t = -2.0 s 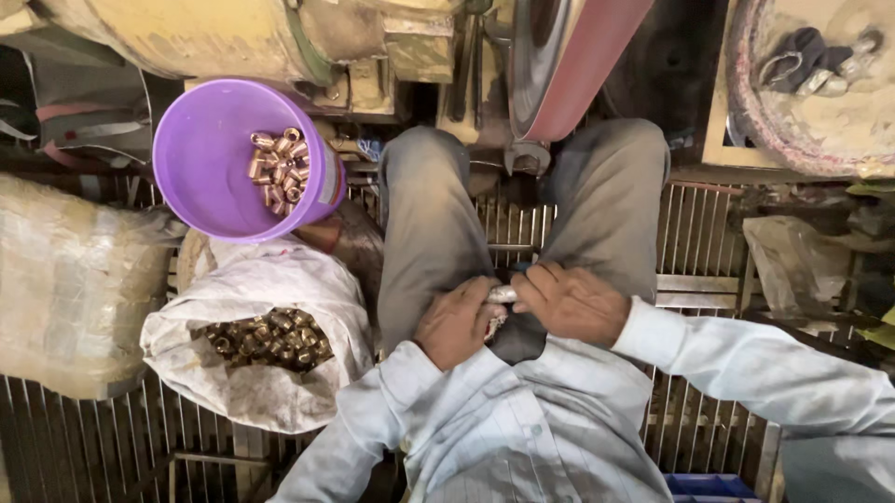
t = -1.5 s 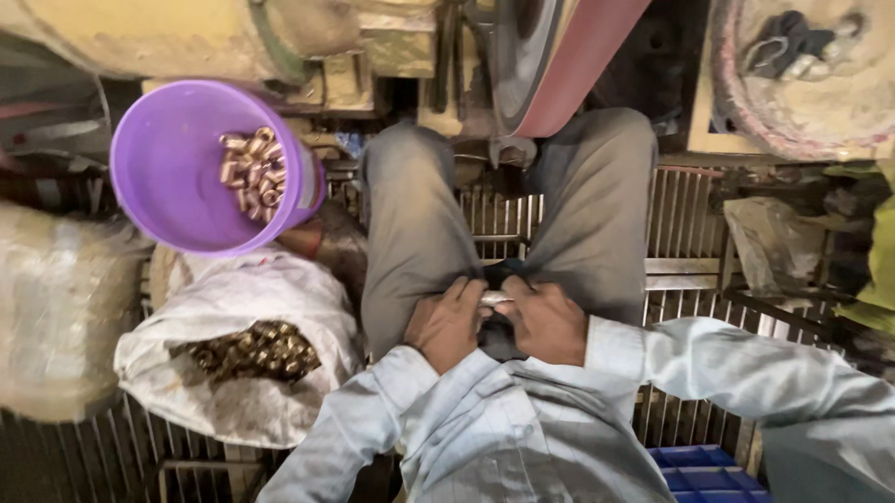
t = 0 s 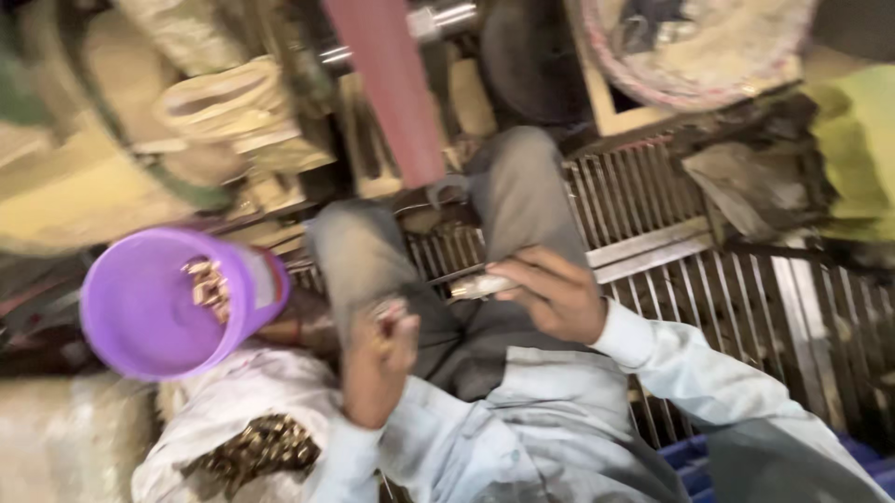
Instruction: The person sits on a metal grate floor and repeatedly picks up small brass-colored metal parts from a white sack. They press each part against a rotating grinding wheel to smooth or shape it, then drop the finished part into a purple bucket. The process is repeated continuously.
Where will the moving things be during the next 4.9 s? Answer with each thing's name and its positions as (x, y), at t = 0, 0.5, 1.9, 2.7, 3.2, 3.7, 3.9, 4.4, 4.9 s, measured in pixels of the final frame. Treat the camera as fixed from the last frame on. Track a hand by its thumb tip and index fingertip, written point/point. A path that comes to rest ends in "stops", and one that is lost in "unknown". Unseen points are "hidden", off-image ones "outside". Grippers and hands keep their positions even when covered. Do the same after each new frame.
silvery tapered holder stick: (492, 285) (486, 254) (457, 185) (455, 186) (453, 189) (457, 186) (460, 188) (479, 198) (460, 184)
yellow and red folded pad: (389, 316) (453, 275) (445, 208) (443, 210) (442, 212) (444, 210) (444, 212) (452, 219) (447, 209)
small brass fitting: (461, 291) (458, 260) (437, 193) (436, 195) (433, 195) (435, 194) (435, 196) (450, 204) (440, 192)
left hand: (408, 320)/(399, 308) (461, 275)/(461, 252) (453, 193)/(460, 194) (448, 197)/(457, 198) (449, 194)/(457, 196) (451, 194)/(461, 193) (453, 195)/(462, 197) (464, 211)/(465, 199) (455, 193)/(463, 194)
right hand: (502, 295)/(496, 266) (492, 267)/(482, 238) (466, 184)/(461, 173) (463, 185)/(456, 176) (460, 182)/(466, 194) (463, 169)/(473, 195) (458, 173)/(471, 195) (481, 206)/(479, 186) (467, 182)/(469, 180)

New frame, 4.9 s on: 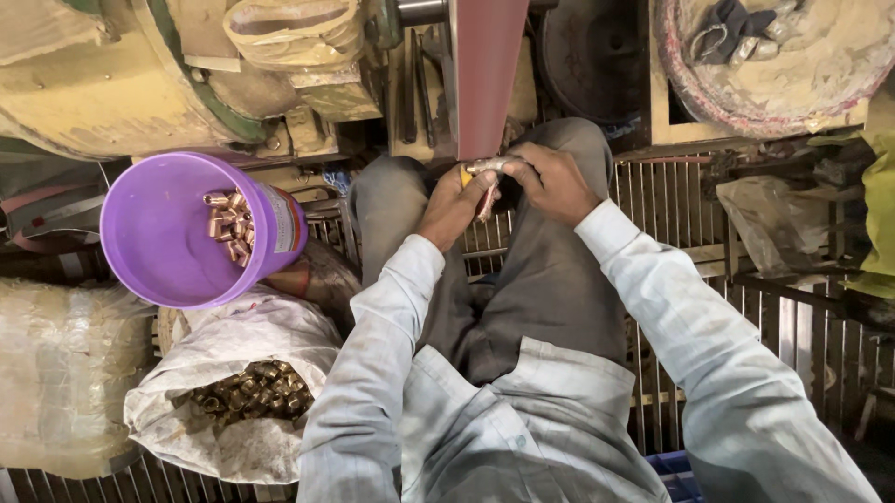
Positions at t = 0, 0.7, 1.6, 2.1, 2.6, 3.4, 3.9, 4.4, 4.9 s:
right hand: (508, 163)/(508, 160) (501, 162)/(504, 161) (499, 161)/(507, 163) (502, 149)/(509, 179) (505, 140)/(519, 176) (507, 170)/(503, 153) (505, 167)/(510, 164) (509, 174)/(511, 156) (509, 168)/(515, 171)

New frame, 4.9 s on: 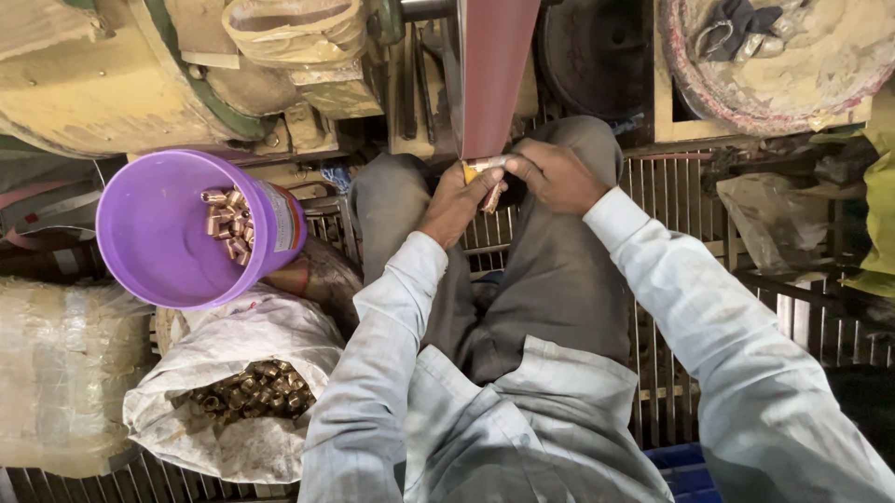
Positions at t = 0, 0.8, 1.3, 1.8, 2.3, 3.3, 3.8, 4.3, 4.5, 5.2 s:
silvery tapered holder stick: (499, 163) (498, 275) (467, 304) (464, 295) (462, 285) (465, 294) (467, 288) (459, 282) (459, 272) (477, 299)
yellow and red folded pad: (481, 183) (462, 268) (418, 305) (420, 298) (194, 294) (295, 330) (320, 339) (311, 344) (277, 364) (395, 324)
small brass fitting: (477, 166) (475, 262) hidden hidden hidden hidden hidden hidden hidden hidden
left hand: (498, 171)/(503, 169) (460, 251)/(472, 244) (407, 278)/(423, 277) (425, 283)/(435, 294) (169, 291)/(181, 285) (326, 342)/(307, 338) (328, 333)/(320, 331) (323, 329)/(318, 341) (290, 349)/(296, 347) (430, 323)/(420, 292)
right hand: (511, 163)/(517, 166) (495, 273)/(491, 300) (473, 314)/(477, 316) (480, 310)/(473, 293) (467, 299)/(461, 269) (463, 305)/(459, 281) (467, 301)/(464, 279) (463, 294)/(460, 271) (457, 284)/(455, 260) (498, 312)/(481, 277)

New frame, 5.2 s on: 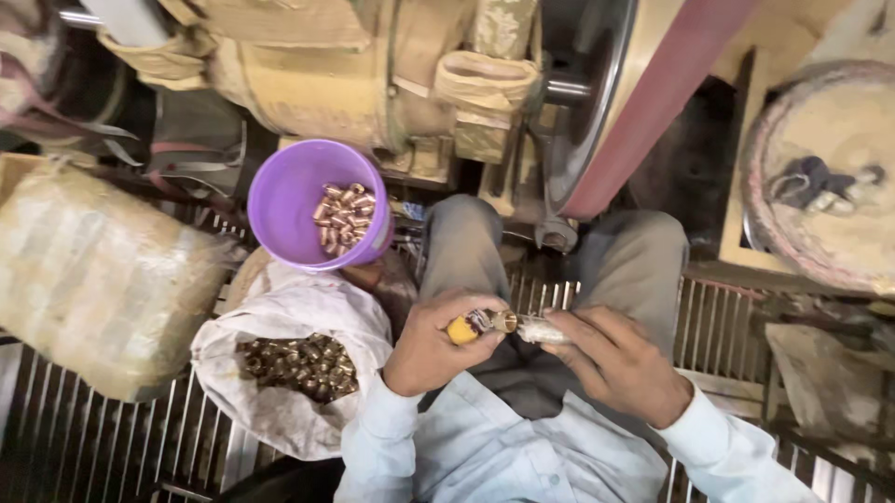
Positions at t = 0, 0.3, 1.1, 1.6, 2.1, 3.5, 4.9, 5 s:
silvery tapered holder stick: (543, 331) (548, 341) (542, 345) (531, 346) (531, 348) (550, 346) (577, 326) (590, 336)
yellow and red folded pad: (468, 327) (493, 344) (480, 330) (519, 331) (520, 336) (523, 335) (529, 319) (534, 326)
small brass fitting: (505, 321) (522, 339) (518, 337) hidden hidden (532, 340) (556, 318) (566, 327)
left hand: (497, 337)/(499, 307) (521, 350)/(523, 319) (504, 345)/(517, 311) (520, 319)/(522, 315) (513, 324)/(519, 330) (520, 317)/(528, 313) (523, 314)/(528, 299) (536, 330)/(538, 311)
right hand: (555, 350)/(554, 312) (566, 364)/(558, 325) (543, 362)/(550, 328) (554, 362)/(536, 337) (533, 363)/(548, 350) (548, 365)/(554, 344) (590, 336)/(594, 333) (595, 347)/(600, 337)

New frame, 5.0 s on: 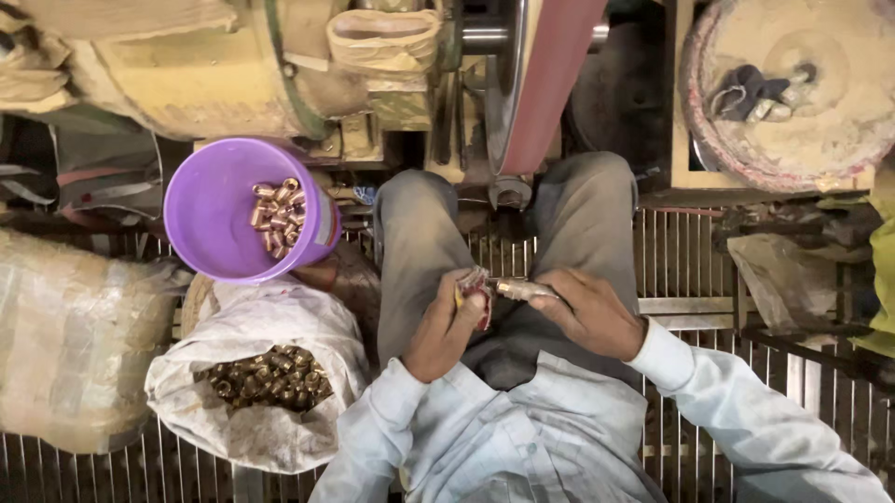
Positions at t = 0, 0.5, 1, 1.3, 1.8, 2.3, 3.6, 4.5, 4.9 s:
silvery tapered holder stick: (529, 291) (531, 276) (528, 204) (525, 184) (522, 180) (523, 182) (519, 181) (526, 204) (520, 181)
yellow and red folded pad: (474, 293) (497, 281) (503, 219) (503, 204) (502, 199) (503, 200) (494, 202) (499, 217) (496, 198)
small brass fitting: (505, 288) (502, 277) (504, 204) (501, 184) (499, 182) (500, 182) (495, 182) (504, 203) (497, 182)
left hand: (475, 298)/(476, 277) (509, 290)/(508, 265) (510, 216)/(522, 211) (508, 197)/(521, 193) (508, 188)/(522, 190) (510, 187)/(523, 191) (506, 188)/(513, 193) (514, 214)/(519, 205) (511, 191)/(519, 189)
right hand: (535, 301)/(540, 289) (539, 292)/(538, 261) (538, 212)/(537, 191) (537, 192)/(533, 174) (531, 185)/(530, 166) (532, 189)/(532, 171) (528, 184)/(523, 174) (536, 213)/(536, 191) (529, 187)/(529, 170)

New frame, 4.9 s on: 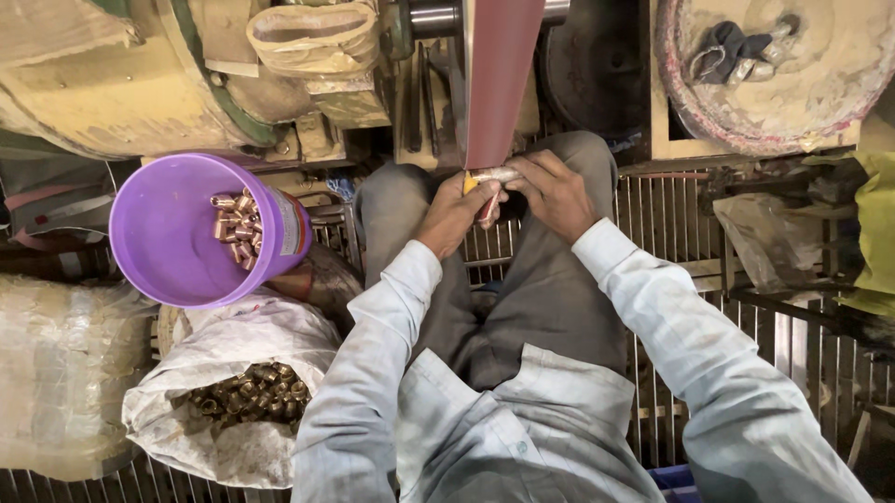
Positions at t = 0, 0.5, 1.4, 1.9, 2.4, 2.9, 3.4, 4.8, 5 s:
silvery tapered holder stick: (502, 175) (500, 172) (504, 177) (500, 173) (500, 171) (496, 171) (502, 173) (434, 355) (415, 352)
yellow and red folded pad: (480, 193) (478, 191) (483, 192) (479, 192) (476, 191) (476, 191) (477, 192) (404, 355) (397, 356)
small brass fitting: (478, 176) (477, 173) (483, 178) (478, 174) (476, 173) (474, 173) (477, 176) (412, 345) hidden
left hand: (494, 184)/(503, 181) (493, 178)/(501, 179) (498, 188)/(504, 177) (493, 181)/(503, 179) (494, 179)/(502, 180) (494, 177)/(503, 178) (494, 180)/(506, 176) (395, 344)/(419, 331) (376, 337)/(404, 331)
right hand: (512, 180)/(510, 162) (511, 175)/(507, 165) (520, 173)/(521, 177) (511, 182)/(508, 163) (508, 174)/(509, 169) (505, 155)/(513, 186) (508, 157)/(522, 181) (437, 338)/(460, 376) (416, 350)/(446, 374)

